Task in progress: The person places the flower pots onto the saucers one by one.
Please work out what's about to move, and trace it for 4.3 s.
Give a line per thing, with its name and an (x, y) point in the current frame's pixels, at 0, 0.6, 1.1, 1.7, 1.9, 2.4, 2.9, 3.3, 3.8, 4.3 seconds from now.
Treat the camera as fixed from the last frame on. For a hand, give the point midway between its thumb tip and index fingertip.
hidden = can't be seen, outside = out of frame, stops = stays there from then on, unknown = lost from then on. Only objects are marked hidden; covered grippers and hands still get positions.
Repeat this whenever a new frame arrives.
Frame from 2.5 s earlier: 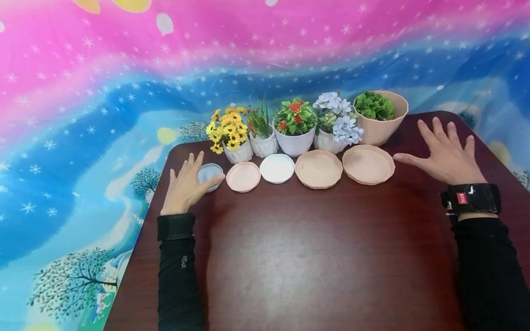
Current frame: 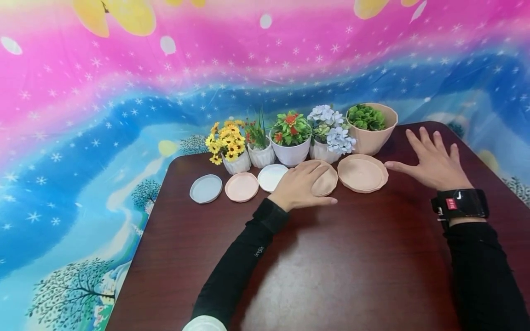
left hand: (336, 186) (357, 182) (365, 178) (368, 175) stops

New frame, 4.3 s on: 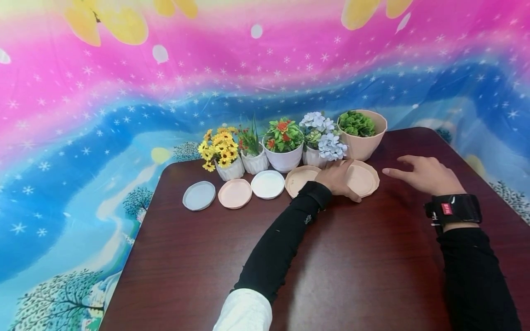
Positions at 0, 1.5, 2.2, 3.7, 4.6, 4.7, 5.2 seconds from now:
large beige saucer: (354, 179) (361, 186) (365, 189) (381, 204) (391, 212) (392, 213) (396, 217)
left hand: (362, 178) (364, 184) (368, 187) (382, 203) (391, 211) (393, 211) (396, 216)

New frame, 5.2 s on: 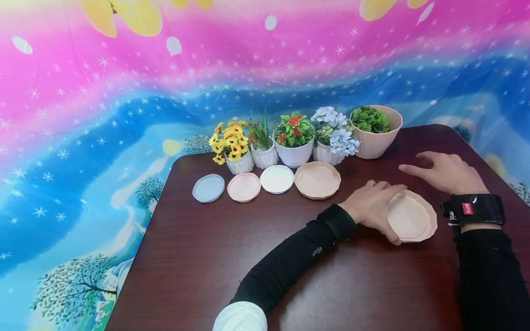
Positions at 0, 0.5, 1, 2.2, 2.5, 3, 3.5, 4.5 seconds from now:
large beige saucer: (408, 216) (410, 221) (411, 227) (409, 233) stops
left hand: (409, 216) (410, 222) (411, 227) (409, 233) (409, 234) (409, 235) (397, 228) (391, 233)

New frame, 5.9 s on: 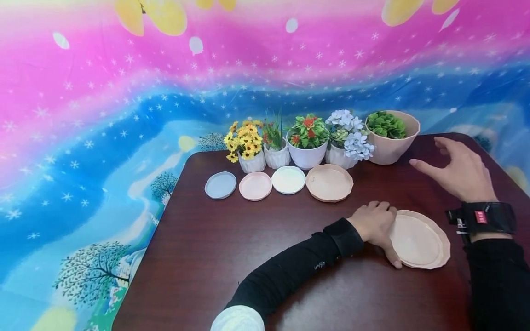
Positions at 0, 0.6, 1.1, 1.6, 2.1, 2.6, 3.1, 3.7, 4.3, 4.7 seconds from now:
right hand: (429, 149) (422, 122) (411, 115) (404, 116) (403, 119) unknown

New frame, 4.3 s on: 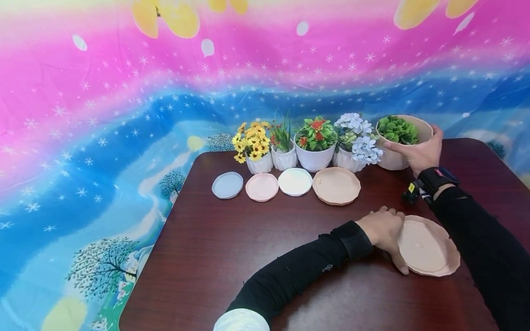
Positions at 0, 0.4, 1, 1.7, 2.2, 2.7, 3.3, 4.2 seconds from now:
beige pot with green leafy plant: (402, 143) (406, 142) (410, 146) (414, 149) (416, 150) (422, 153) (433, 165) (453, 189)
right hand: (415, 130) (419, 131) (424, 134) (429, 139) (433, 140) (439, 144) (448, 158) (475, 184)

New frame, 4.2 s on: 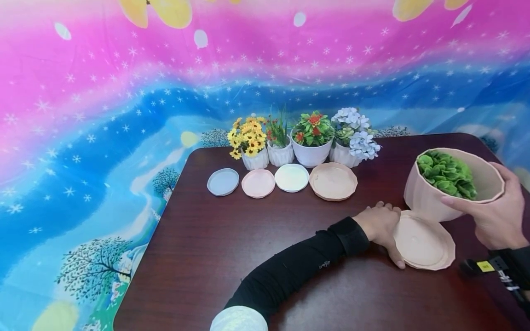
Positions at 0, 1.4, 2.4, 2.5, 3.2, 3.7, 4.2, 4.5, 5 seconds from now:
large beige saucer: (423, 240) (423, 240) (423, 240) (423, 240) (423, 240) (423, 240) (423, 240) (417, 236) (429, 216)
beige pot with green leafy plant: (450, 184) (451, 215) (444, 221) (444, 221) (440, 224) (438, 225) (438, 225) (439, 218) (450, 198)
left hand: (405, 243) (406, 241) (406, 239) (407, 238) (408, 236) (407, 235) (405, 237) (400, 226) (400, 227)
right hand: (472, 179) (469, 212) (464, 221) (463, 221) (458, 224) (457, 226) (458, 227) (458, 217) (462, 195)

